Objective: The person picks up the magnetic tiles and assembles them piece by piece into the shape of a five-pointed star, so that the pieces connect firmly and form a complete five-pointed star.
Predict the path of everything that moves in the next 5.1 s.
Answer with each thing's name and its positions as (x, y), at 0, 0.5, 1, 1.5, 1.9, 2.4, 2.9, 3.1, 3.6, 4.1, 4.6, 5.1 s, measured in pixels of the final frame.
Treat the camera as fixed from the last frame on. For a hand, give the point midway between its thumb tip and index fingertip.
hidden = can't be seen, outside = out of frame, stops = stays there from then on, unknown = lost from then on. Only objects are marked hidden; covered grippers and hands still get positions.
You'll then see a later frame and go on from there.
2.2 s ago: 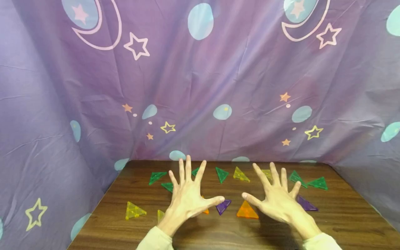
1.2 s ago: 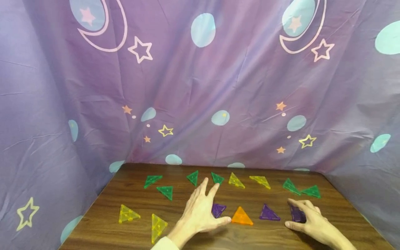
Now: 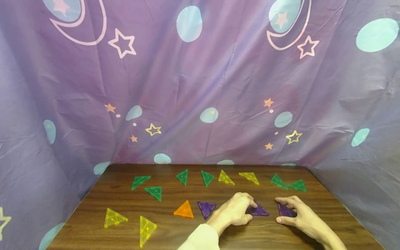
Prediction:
purple triangular tile: (285, 211) (284, 214) (284, 214) (276, 215) (273, 215) (271, 214) (270, 210) (269, 206) stops
purple triangular tile: (259, 210) (257, 209) (255, 209) (256, 210) (256, 210) (258, 210) (257, 207) (257, 202) (256, 203) (254, 203) stops
orange triangular tile: (233, 215) (233, 215) (233, 215) (233, 215) (233, 215) (233, 215) (233, 215) (233, 215) (233, 215) (235, 214) (241, 211) (242, 210)
left hand: (259, 209) (256, 206) (257, 210) (258, 209) (259, 209) (259, 210) (256, 205) (246, 199) (232, 212) (234, 212) (240, 210) (242, 210)
right hand: (279, 206) (278, 209) (278, 208) (271, 211) (268, 211) (268, 211) (267, 207) (266, 203) stops

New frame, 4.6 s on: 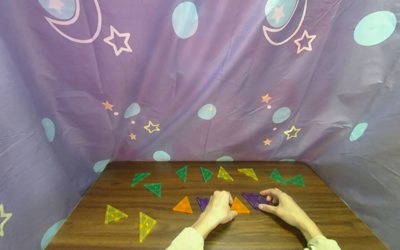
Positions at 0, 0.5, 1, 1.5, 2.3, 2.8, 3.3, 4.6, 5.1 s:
purple triangular tile: (264, 202) (264, 202) (263, 202) (263, 202) (263, 202) (262, 201) (262, 201) (249, 203) (249, 203)
purple triangular tile: (252, 199) (252, 199) (252, 199) (252, 199) (252, 198) (252, 198) (252, 197) (238, 198) (238, 197)
purple triangular tile: (203, 203) (203, 203) (203, 203) (203, 203) (203, 203) (206, 204) (214, 214) (248, 226) (253, 222)
orange triangular tile: (239, 206) (240, 205) (242, 204) (243, 203) (243, 203) (243, 202) (242, 202) (228, 201) (228, 199)
left hand: (238, 206) (240, 205) (241, 204) (241, 203) (212, 195) (209, 201) (215, 214) (248, 226) (254, 220)
right hand: (264, 198) (263, 198) (263, 198) (263, 198) (263, 199) (264, 196) (264, 195) (254, 194) (254, 195)

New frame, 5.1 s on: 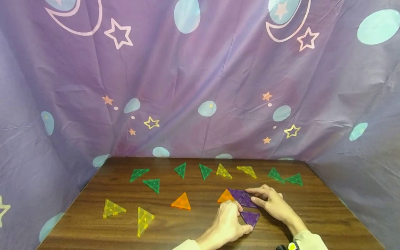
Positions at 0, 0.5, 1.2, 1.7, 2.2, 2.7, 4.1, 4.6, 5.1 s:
purple triangular tile: (248, 200) (247, 199) (248, 200) (249, 200) (249, 200) (249, 200) (248, 200) (245, 198) (234, 198)
purple triangular tile: (237, 194) (237, 195) (238, 195) (238, 195) (238, 195) (238, 195) (237, 195) (235, 193) (224, 193)
purple triangular tile: (251, 219) (250, 212) (252, 212) (252, 212) (252, 212) (252, 212) (251, 214) (249, 211) (236, 210)
orange triangular tile: (226, 197) (225, 196) (231, 199) (228, 199) (228, 199) (228, 199) (228, 199) (226, 197) (214, 199)
orange triangular tile: (182, 202) (182, 202) (182, 202) (182, 202) (180, 202) (183, 204) (192, 208) (202, 215) (207, 215)
left hand: (252, 217) (250, 212) (240, 206) (211, 196) (193, 200) (191, 200) (196, 207) (204, 211) (210, 209)
right hand: (253, 192) (252, 193) (254, 193) (253, 193) (253, 193) (253, 193) (253, 196) (251, 195) (240, 196)

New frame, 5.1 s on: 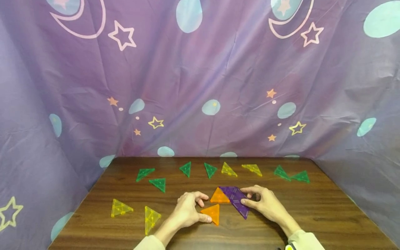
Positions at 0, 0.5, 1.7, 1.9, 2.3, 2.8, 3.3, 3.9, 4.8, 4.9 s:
purple triangular tile: (242, 208) (243, 210) (241, 216) stops
orange triangular tile: (212, 213) (221, 211) (219, 218) stops
left hand: (216, 207) (218, 204) (218, 202) (219, 202) (233, 193) (274, 185) (304, 183) (302, 186) stops
right hand: (246, 194) (244, 195) (276, 181) (299, 180) (304, 181) (305, 175) (307, 176) (308, 175) (301, 178) (301, 180)

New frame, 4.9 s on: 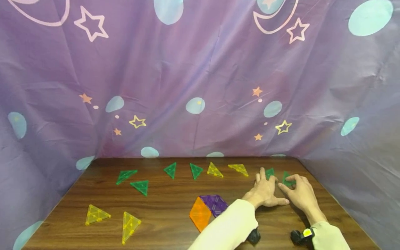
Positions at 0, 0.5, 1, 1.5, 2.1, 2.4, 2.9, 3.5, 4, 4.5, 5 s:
green triangular tile: (270, 174) (276, 178) stops
yellow triangular tile: (214, 170) (214, 170) (214, 170) (214, 170) (214, 170) (214, 170) (214, 170) (215, 170) (214, 170) (216, 171) (222, 174)
left hand: (286, 189) (280, 184) (280, 184) (277, 180) (222, 166) (219, 172) (219, 176) (221, 178) (219, 178) (220, 178) (223, 179)
right hand: (287, 180) (284, 180) (284, 180) (285, 180) (286, 176) (286, 173) (260, 173) (247, 176) (252, 177) (248, 179) (245, 177)

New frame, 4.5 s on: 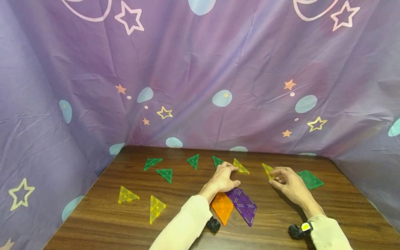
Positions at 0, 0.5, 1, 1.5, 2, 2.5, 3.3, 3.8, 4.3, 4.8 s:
yellow triangular tile: (269, 171) (266, 174) (264, 175) stops
yellow triangular tile: (240, 167) (246, 170) (250, 172) (256, 174) stops
left hand: (244, 173) (247, 175) (249, 177) (251, 178) (251, 180) (233, 162) (207, 170) (206, 170) (206, 171) (209, 171)
right hand: (273, 177) (270, 174) (268, 175) (267, 175) (268, 176) (269, 175) (268, 169) (247, 170) (236, 167) (228, 166)

